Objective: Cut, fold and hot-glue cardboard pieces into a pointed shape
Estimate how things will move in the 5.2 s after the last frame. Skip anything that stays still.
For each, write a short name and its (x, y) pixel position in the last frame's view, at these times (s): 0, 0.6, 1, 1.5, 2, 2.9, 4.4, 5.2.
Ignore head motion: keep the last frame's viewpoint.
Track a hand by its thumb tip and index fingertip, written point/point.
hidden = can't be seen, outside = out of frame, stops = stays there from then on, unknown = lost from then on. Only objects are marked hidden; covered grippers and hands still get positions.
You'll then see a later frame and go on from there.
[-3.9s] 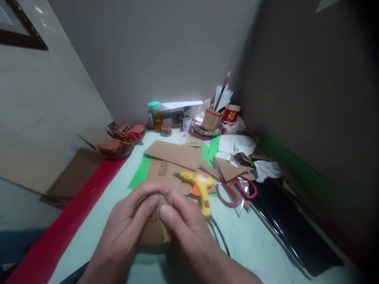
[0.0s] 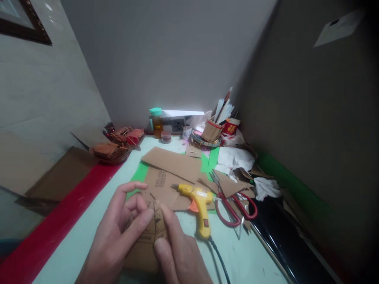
folded cardboard boat shape: (145, 241) (144, 245) (147, 246) (149, 248) (148, 248) (145, 257) (148, 266) (153, 262)
left hand: (155, 200)/(147, 190) (154, 209)/(150, 217) (157, 213)/(150, 221) (158, 210)/(153, 223) (153, 205)/(147, 221) (154, 209)/(150, 226) (156, 213)/(150, 236) (153, 212)/(148, 231)
right hand: (156, 240)/(153, 203) (155, 244)/(153, 202) (157, 243)/(154, 202) (157, 243)/(155, 203) (155, 246)/(155, 202) (151, 256)/(148, 211) (155, 235)/(158, 254) (158, 277)/outside

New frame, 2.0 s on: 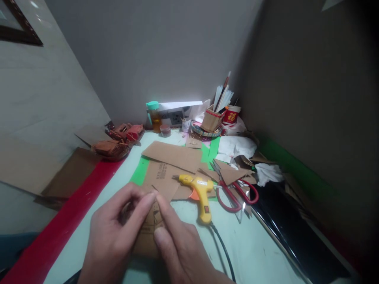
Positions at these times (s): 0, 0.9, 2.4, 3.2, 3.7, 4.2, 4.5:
folded cardboard boat shape: (148, 233) (145, 241) (147, 248) (153, 245) (148, 257) (147, 254) (145, 247)
left hand: (150, 194)/(146, 209) (151, 198)/(148, 213) (153, 201)/(149, 222) (151, 201)/(147, 218) (154, 206)/(149, 228) (152, 206)/(148, 227) (152, 203)/(146, 227)
right hand: (156, 232)/(154, 192) (152, 241)/(147, 200) (152, 221)/(157, 237) (158, 258)/(170, 267) (152, 228)/(159, 241) (149, 221)/(157, 240) (153, 246)/(158, 243)

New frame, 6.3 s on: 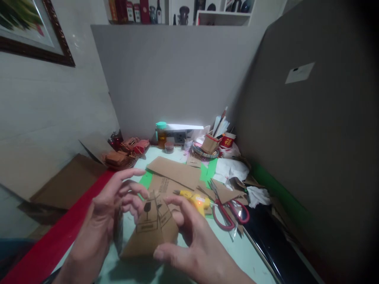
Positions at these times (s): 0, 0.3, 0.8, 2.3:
folded cardboard boat shape: (149, 229) (149, 206) (157, 208) (165, 204)
left hand: (103, 186)/(138, 174) (97, 172)/(103, 169) (120, 181)/(115, 178) (164, 196)/(162, 199)
right hand: (149, 264)/(160, 206) (163, 232)/(156, 204) (170, 228)/(160, 199) (179, 200)/(192, 222)

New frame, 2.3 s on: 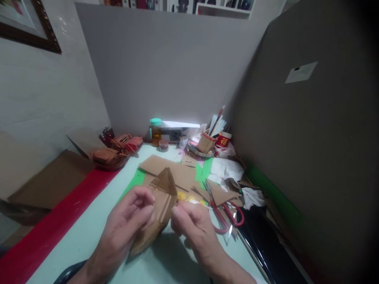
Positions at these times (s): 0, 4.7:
folded cardboard boat shape: (155, 211) (108, 279)
left hand: (155, 202)/(152, 204) (102, 212)/(112, 192)
right hand: (171, 206)/(186, 230) outside

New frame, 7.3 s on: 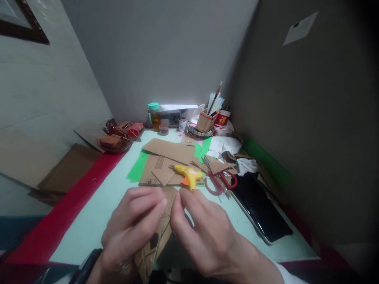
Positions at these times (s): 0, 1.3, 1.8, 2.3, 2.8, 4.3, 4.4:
folded cardboard boat shape: (157, 233) (155, 245) (152, 245) (146, 241) (146, 235) (151, 216) (156, 209)
left hand: (156, 216)/(175, 203) (130, 235)/(149, 222) unknown
right hand: (185, 221)/(170, 205) (170, 220)/(155, 207) (170, 212)/(160, 195) (169, 218)/(160, 196) (172, 205)/(162, 189) (175, 206)/(161, 186) (173, 201)/(161, 184)

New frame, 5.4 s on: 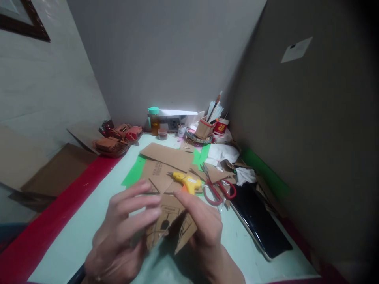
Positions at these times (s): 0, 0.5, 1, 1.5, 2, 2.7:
folded cardboard boat shape: (166, 222) (163, 221) (161, 220) (150, 212) (146, 215) (140, 207)
left hand: (154, 220)/(160, 211) (145, 233)/(156, 231) (155, 215)/(158, 210) (142, 183)/(143, 177) (144, 185)/(147, 180) unknown
right hand: (176, 214)/(175, 195) (180, 211)/(171, 194) (176, 210)/(169, 195) (183, 197)/(191, 177) (172, 204)/(165, 185) (156, 207)/(150, 192)

